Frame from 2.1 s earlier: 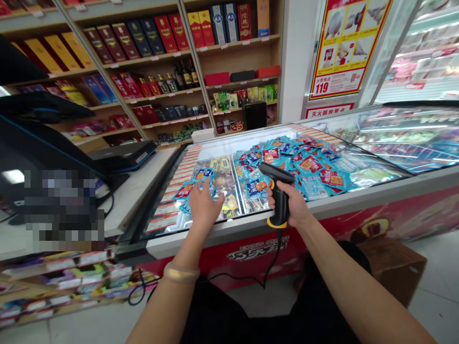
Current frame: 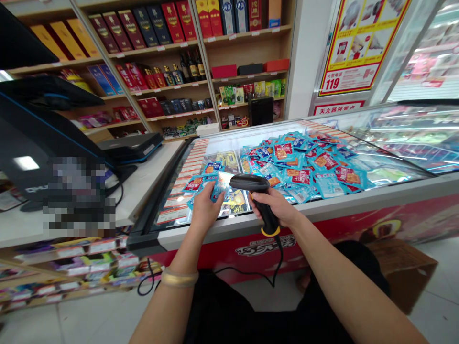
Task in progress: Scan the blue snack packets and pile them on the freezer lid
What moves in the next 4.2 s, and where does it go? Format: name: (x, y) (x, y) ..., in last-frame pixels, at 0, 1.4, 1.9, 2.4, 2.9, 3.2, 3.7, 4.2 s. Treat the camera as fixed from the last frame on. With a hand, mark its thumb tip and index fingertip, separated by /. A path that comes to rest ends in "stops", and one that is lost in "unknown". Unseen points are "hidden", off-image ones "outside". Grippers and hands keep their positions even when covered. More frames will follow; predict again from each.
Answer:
black and yellow barcode scanner: (259, 193) (276, 185) (249, 195) (244, 199) (251, 194) (293, 179) (302, 180) (273, 184)
blue snack packet: hidden (203, 191) (211, 196) (210, 197) (212, 192) (247, 174) (270, 179) hidden
left hand: (222, 193)/(220, 187) (217, 188)/(212, 178) (208, 195)/(201, 187) (211, 197)/(205, 187) (215, 194)/(205, 185) (247, 176)/(248, 173) (277, 189)/(272, 177) (222, 191)/(215, 183)
right hand: (250, 195)/(253, 204) (268, 182)/(266, 187) (238, 196)/(240, 201) (232, 204)/(238, 208) (241, 195)/(242, 200) (286, 176)/(282, 179) (296, 175)/(290, 180) (267, 183)/(264, 188)

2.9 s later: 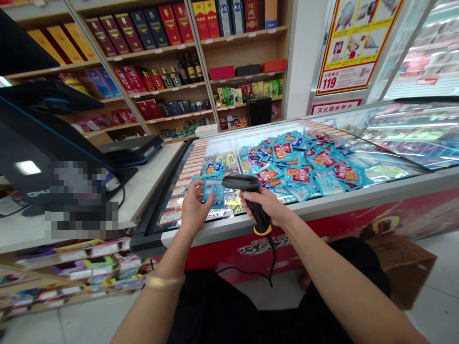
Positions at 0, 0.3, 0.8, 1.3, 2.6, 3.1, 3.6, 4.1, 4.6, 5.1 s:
black and yellow barcode scanner: (252, 193) (293, 177) (302, 179) (273, 183) (261, 195) (263, 192) (309, 173) (309, 175) (309, 176) (275, 181)
blue snack packet: (214, 192) (247, 173) (270, 178) hidden hidden hidden hidden hidden hidden hidden
blue snack packet: hidden (216, 187) (216, 187) (215, 188) (228, 188) (229, 188) (276, 181) (276, 182) (270, 176) hidden
left hand: (216, 194)/(207, 186) (248, 176)/(249, 172) (278, 188)/(272, 176) (223, 191)/(216, 183) (231, 193)/(227, 183) (232, 192)/(229, 182) (278, 181)/(273, 165) (283, 187)/(272, 164) (274, 184)/(264, 163) (224, 174)/(214, 164)
right hand: (242, 195)/(244, 199) (286, 174)/(282, 178) (296, 173)/(290, 179) (267, 182)/(264, 187) (253, 201)/(256, 204) (255, 196)/(257, 199) (305, 169)/(298, 173) (306, 171)/(297, 174) (306, 171)/(298, 174) (270, 179)/(266, 184)

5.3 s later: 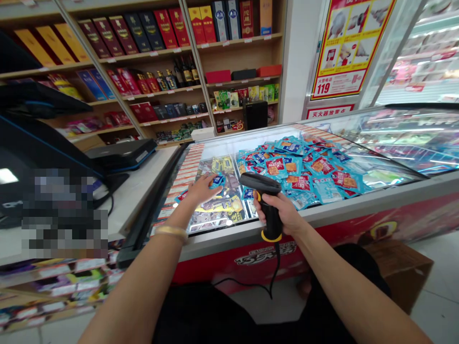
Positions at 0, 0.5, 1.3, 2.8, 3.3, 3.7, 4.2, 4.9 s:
black and yellow barcode scanner: (267, 195) (265, 196) (259, 200) (289, 187) (263, 197) (262, 198) (262, 197) (319, 181)
blue snack packet with navy label: (216, 181) (218, 190) hidden (220, 191) (213, 188) (218, 189) (221, 189) (275, 177)
blue snack packet with navy label: hidden (202, 179) (216, 183) hidden (277, 181) (277, 181) (277, 181) hidden
left hand: (221, 187)/(218, 176) (206, 183)/(207, 178) (219, 185)/(215, 177) (233, 193)/(225, 184) (213, 186)/(209, 187) (224, 192)/(218, 190) (225, 193)/(222, 192) (283, 193)/(278, 170)
right hand: (260, 196)/(257, 199) (258, 196)/(256, 201) (250, 203)/(253, 207) (285, 182)/(279, 186) (254, 197)/(254, 201) (253, 201)/(252, 203) (254, 200)/(255, 204) (316, 176)/(308, 181)

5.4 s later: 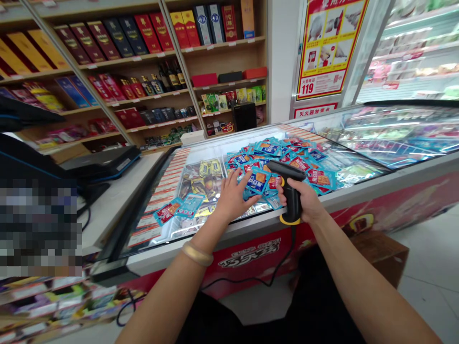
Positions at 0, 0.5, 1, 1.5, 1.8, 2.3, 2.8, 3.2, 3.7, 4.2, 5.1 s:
black and yellow barcode scanner: (289, 183) (260, 190) (243, 200) (238, 206) (238, 206) (267, 188) (286, 183) (276, 188) (252, 199) (249, 201) (246, 206)
blue snack packet with navy label: (189, 205) (189, 204) (194, 197) (197, 198) (198, 198) (224, 175) (254, 172) hidden hidden hidden hidden
blue snack packet with red label: (168, 211) (168, 211) (168, 211) (168, 211) (168, 211) (168, 211) (168, 211) (175, 204) (190, 199) (209, 193) (215, 195)
left hand: (257, 197)/(250, 172) (196, 204)/(182, 200) (198, 202)/(192, 196) (203, 204)/(197, 200) (203, 204)/(196, 201) (219, 183)/(226, 173) (252, 186)/(253, 170) (186, 202)/(180, 189) unknown
right hand: (285, 180)/(280, 184) (253, 189)/(252, 192) (234, 201)/(237, 207) (229, 215)/(233, 218) (229, 215)/(235, 219) (261, 188)/(257, 190) (283, 178)/(278, 183) (273, 186)/(267, 188) (245, 201)/(245, 203) (241, 207)/(244, 210) (236, 215)/(242, 216)

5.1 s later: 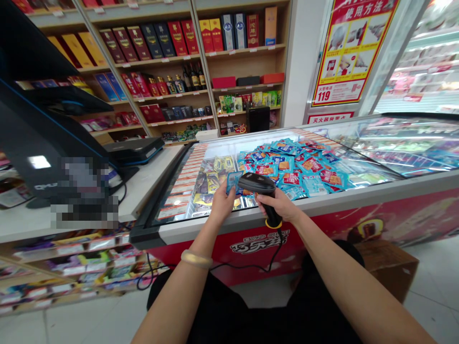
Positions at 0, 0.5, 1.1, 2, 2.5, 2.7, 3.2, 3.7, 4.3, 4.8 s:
black and yellow barcode scanner: (263, 192) (266, 188) (305, 175) (270, 188) (262, 191) (261, 191) (264, 192) (264, 192) (289, 182) (296, 180)
blue snack packet with red label: (234, 183) (231, 180) (266, 173) hidden hidden hidden hidden hidden hidden hidden
left hand: (237, 187)/(238, 178) (236, 184)/(234, 177) (283, 186)/(277, 168) (222, 195)/(222, 196) (227, 200)/(228, 200) (224, 193)/(226, 194) (240, 178)/(239, 177) (251, 186)/(249, 188) (255, 172)/(254, 158) (275, 178)/(271, 162)
right hand: (255, 197)/(258, 201) (259, 192)/(259, 195) (303, 170)/(298, 175) (261, 190)/(264, 197) (252, 196)/(258, 200) (252, 195)/(258, 201) (252, 196)/(261, 203) (252, 196)/(260, 203) (283, 181)/(281, 185) (292, 177)/(288, 181)

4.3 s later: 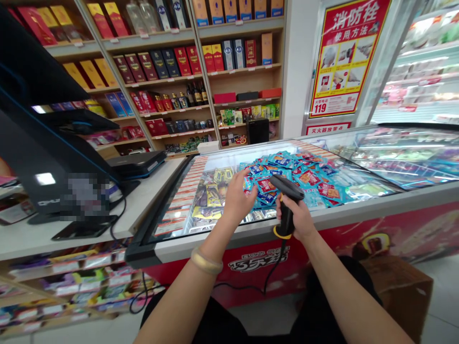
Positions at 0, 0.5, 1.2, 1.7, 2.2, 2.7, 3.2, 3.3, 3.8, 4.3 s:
black and yellow barcode scanner: (287, 197) (294, 195) (255, 207) (253, 208) (250, 206) (227, 204) (241, 200) (251, 198) (286, 192) (284, 191)
blue snack packet with red label: hidden (268, 187) (224, 197) (225, 197) (217, 195) (173, 207) stops
left hand: (253, 186)/(252, 172) (273, 192)/(270, 176) (230, 197)/(227, 196) (230, 199)/(230, 195) (218, 198)/(218, 191) (178, 208)/(180, 200) (195, 199)/(192, 189) (211, 195)/(209, 183) (267, 192)/(264, 176) (254, 185)/(258, 183)
right hand: (280, 196)/(279, 199) (289, 192)/(286, 196) (247, 207)/(248, 214) (243, 207)/(246, 215) (241, 207)/(242, 213) (218, 200)/(220, 207) (233, 198)/(233, 203) (244, 196)/(244, 201) (281, 188)/(278, 193) (279, 186)/(276, 192)

